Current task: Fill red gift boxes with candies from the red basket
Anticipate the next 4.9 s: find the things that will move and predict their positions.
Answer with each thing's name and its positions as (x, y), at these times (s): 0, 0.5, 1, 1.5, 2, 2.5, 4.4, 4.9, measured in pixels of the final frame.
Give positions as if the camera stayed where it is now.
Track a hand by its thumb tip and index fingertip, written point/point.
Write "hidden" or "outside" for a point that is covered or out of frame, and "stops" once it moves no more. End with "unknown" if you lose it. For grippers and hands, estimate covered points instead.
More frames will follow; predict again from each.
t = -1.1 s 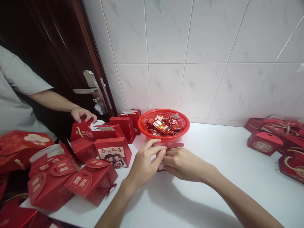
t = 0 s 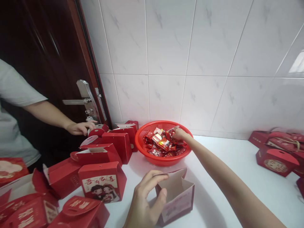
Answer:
red gift box with pink wedding picture: (176, 198) (179, 199) (180, 197) (183, 201) (185, 205) (176, 197) stops
bunch of red and white wrapped candies: hidden hidden hidden hidden (174, 128) (159, 135) (158, 141) (158, 142)
left hand: (163, 187)/(170, 177) (166, 190)/(173, 183) (166, 193)/(173, 185) (170, 197)/(178, 189) (163, 198)/(172, 215) (162, 138)/(160, 136) (160, 143)/(155, 137) (160, 144)/(155, 137)
right hand: (169, 133)/(171, 132) (173, 131)/(174, 127) (174, 140)/(168, 136) (170, 127)/(171, 129) (172, 130)/(175, 126) (163, 133)/(161, 134) (175, 132)/(172, 129) (170, 153)/(159, 150)

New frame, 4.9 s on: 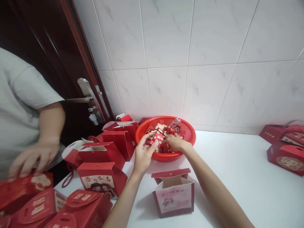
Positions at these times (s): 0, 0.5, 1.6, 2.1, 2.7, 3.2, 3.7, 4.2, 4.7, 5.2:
bunch of red and white wrapped candies: (156, 138) (157, 138) (155, 135) (151, 134) (151, 136) (152, 136) (152, 135) (155, 137) (161, 199) (177, 221)
left hand: (158, 141)/(154, 133) (158, 141)/(153, 132) (159, 140)/(155, 134) (150, 137)/(148, 134) (150, 138)/(149, 134) (150, 139)/(149, 134) (151, 139)/(149, 134) (157, 142)/(146, 130) (153, 206)/(139, 179) outside/(174, 206)
right hand: (171, 149)/(160, 146) (168, 146)/(169, 147) (158, 137)/(162, 133) (168, 149)/(163, 148) (164, 153)/(165, 149) (169, 151)/(163, 141) (167, 136)/(169, 136) (184, 133)/(180, 134) (174, 178)/(183, 172) (176, 191)/(179, 194)

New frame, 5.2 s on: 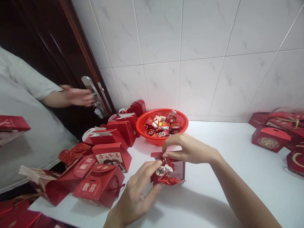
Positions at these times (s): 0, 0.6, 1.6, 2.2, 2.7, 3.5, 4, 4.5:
red gift box with pink wedding picture: (173, 169) (173, 169) (173, 169) (174, 169) (172, 171) (170, 159) (172, 161) (172, 162)
bunch of red and white wrapped candies: (165, 173) (161, 158) (156, 166) (157, 167) (161, 152) (163, 156) (166, 157) (168, 162)
left hand: (156, 181)/(162, 162) (157, 166)/(151, 146) (153, 169)/(150, 151) (153, 170)/(151, 152) (159, 157)/(153, 139) (165, 162)/(170, 152) (166, 160)/(173, 153) (164, 158)/(173, 157)
right hand: (165, 156)/(168, 159) (174, 161)/(160, 152) (173, 147)/(173, 149) (170, 159)/(174, 157) (176, 146)/(169, 148) (172, 148)/(174, 149) stops

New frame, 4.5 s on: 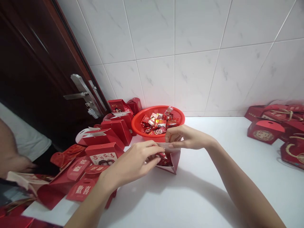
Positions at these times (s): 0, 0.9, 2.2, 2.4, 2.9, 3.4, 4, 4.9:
red gift box with pink wedding picture: (169, 159) (168, 164) (164, 155) (162, 154) (160, 154) (161, 155) (162, 156) hidden
left hand: (159, 156)/(168, 155) (159, 155)/(152, 135) (161, 144)/(160, 138) (159, 143)/(158, 137) (154, 140)/(155, 137) (154, 141)/(156, 138) (155, 142)/(156, 140) (164, 151)/(162, 150)
right hand: (167, 148)/(171, 146) (168, 141)/(172, 141) (168, 138)/(167, 138) (166, 142)/(168, 140) (164, 141)/(164, 140) (163, 138)/(165, 143) (165, 140)/(164, 143) unknown

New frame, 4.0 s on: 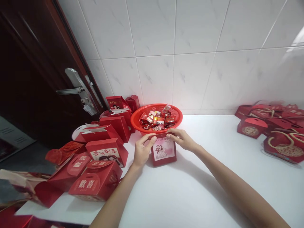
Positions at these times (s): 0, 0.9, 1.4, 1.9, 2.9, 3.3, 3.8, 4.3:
red gift box with rounded flaps and cord handle: (96, 180) (96, 180) (96, 180) (96, 180) (129, 170) (154, 159) (160, 156) (161, 155)
left hand: (156, 137)/(156, 135) (165, 145)/(163, 145) (167, 162)/(168, 166) (92, 179)/(96, 174) (128, 176)/(122, 160) (140, 175)/(147, 176) (158, 163)/(157, 171) (158, 155)/(164, 147)

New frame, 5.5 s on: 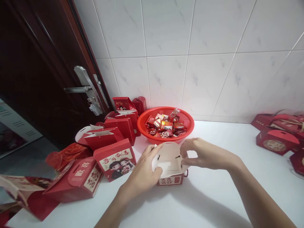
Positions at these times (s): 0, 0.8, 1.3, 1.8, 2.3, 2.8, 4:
red and gold candy packet: (167, 126) (162, 124) (145, 142) (144, 142) (145, 143) (143, 143) (145, 145)
left hand: (156, 167)/(163, 143) (166, 158)/(167, 146) (146, 143)/(145, 134) (144, 140)/(145, 138) (143, 141)/(145, 138) (143, 139)/(144, 137) (139, 136)/(142, 144)
right hand: (182, 162)/(185, 164) (164, 127)/(163, 124) (147, 134)/(150, 132) (167, 135)/(167, 133) (170, 118)/(168, 118) (160, 129)/(157, 130) (166, 131)/(163, 131)

